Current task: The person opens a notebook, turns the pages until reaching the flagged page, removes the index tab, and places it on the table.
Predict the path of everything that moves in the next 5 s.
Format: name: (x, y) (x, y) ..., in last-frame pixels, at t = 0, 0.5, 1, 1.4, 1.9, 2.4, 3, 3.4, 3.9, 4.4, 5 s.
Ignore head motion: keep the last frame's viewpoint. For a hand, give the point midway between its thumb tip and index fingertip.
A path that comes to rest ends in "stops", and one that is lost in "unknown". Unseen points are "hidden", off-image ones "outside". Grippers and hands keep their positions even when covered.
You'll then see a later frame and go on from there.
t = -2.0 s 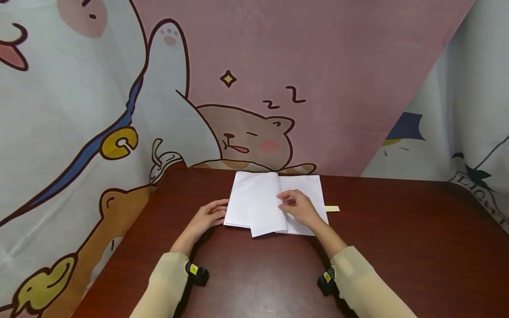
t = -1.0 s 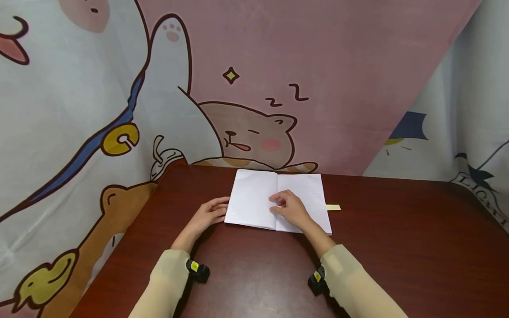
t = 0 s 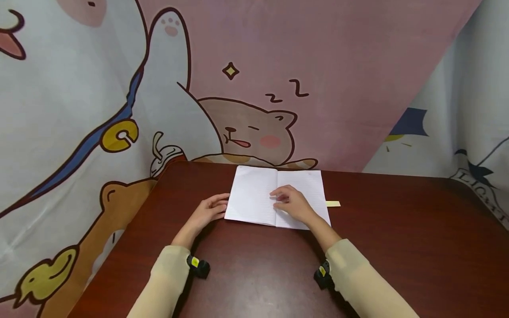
right hand: (278, 201) (289, 194) (295, 190) (298, 187) (303, 186) (310, 183) (319, 180) (324, 180) (328, 181) (329, 183) (330, 186)

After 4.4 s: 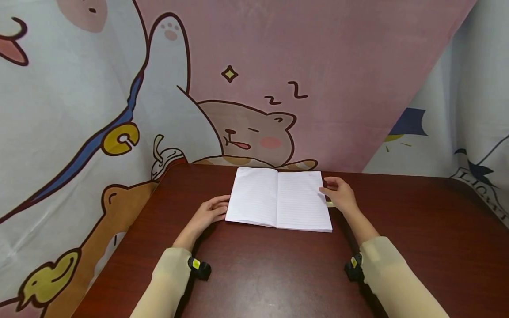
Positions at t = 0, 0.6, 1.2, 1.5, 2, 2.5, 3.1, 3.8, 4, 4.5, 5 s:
right hand: (329, 184) (330, 186) (329, 188) (329, 188) (329, 187) (329, 185) (327, 185) (324, 187) (322, 186) (317, 190) (313, 194)

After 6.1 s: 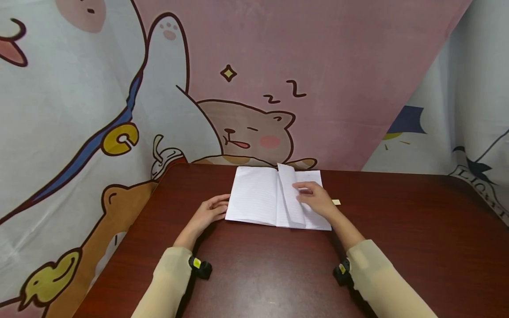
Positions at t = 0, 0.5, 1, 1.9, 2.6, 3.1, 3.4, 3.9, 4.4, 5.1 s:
right hand: (302, 192) (297, 192) (292, 196) (278, 200) (278, 198) (287, 193) (292, 191) (299, 187) (306, 185) (314, 182)

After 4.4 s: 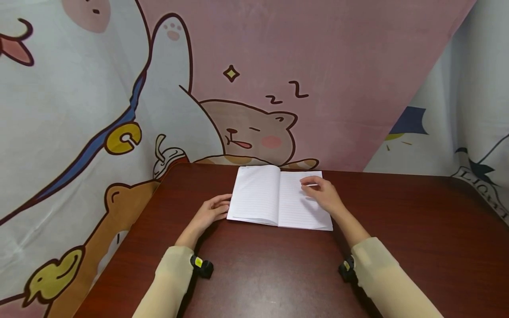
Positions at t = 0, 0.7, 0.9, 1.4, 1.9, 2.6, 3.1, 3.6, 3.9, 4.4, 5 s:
right hand: (308, 185) (316, 183) (318, 182) (321, 181) (326, 181) (327, 187) (328, 183) (329, 180) (328, 179) stops

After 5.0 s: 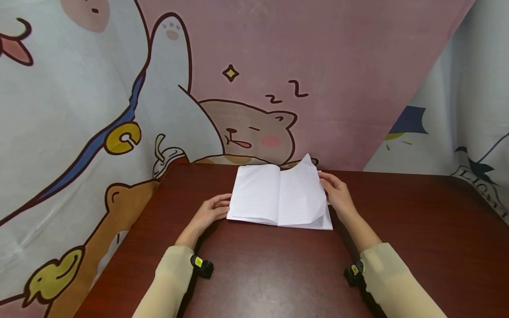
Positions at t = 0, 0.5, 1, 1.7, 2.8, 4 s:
right hand: (325, 177) (321, 176) (314, 178) (304, 182) (291, 191) (286, 201)

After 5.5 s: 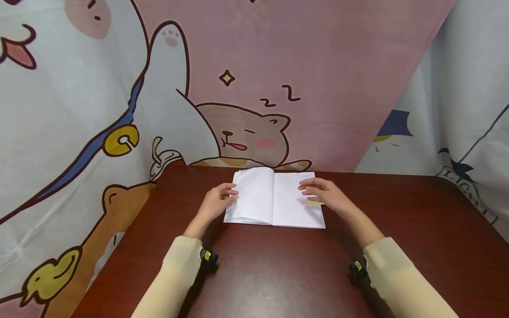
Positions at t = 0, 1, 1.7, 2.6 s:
left hand: (241, 193) (270, 192) (271, 198) (270, 207)
right hand: (309, 187) (337, 184) (331, 195) (331, 199)

